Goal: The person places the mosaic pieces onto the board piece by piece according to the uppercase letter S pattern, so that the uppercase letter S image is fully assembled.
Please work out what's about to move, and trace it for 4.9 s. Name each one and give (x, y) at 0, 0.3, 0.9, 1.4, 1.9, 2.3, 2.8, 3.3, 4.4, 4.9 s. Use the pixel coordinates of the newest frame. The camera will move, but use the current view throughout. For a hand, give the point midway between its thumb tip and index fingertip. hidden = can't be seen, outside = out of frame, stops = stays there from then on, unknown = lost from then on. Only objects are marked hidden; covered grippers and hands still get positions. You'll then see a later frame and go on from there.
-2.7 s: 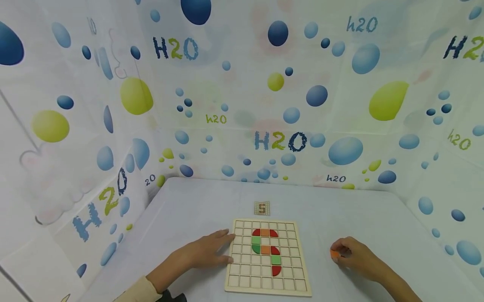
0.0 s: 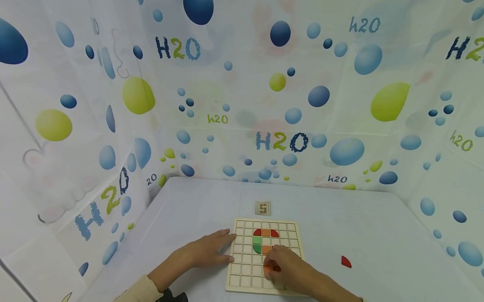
right hand: (259, 273) (258, 274) (259, 274) (273, 268) (316, 255) (335, 262) (335, 263) (335, 268) (336, 270) (332, 268)

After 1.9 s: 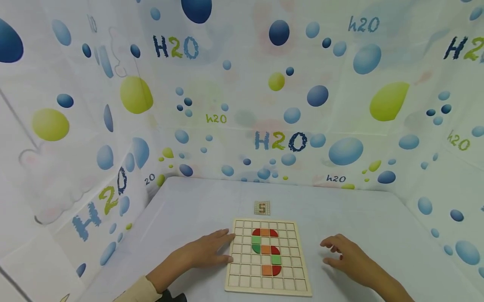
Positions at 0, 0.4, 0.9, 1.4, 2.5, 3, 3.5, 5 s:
red quarter-circle mosaic piece: (344, 261) (344, 261) (343, 261) (344, 263) (343, 266) (340, 264) (320, 252) (255, 268)
right hand: (315, 254) (334, 261) (334, 262) (334, 267) (335, 269) (331, 267) (312, 257) (248, 273)

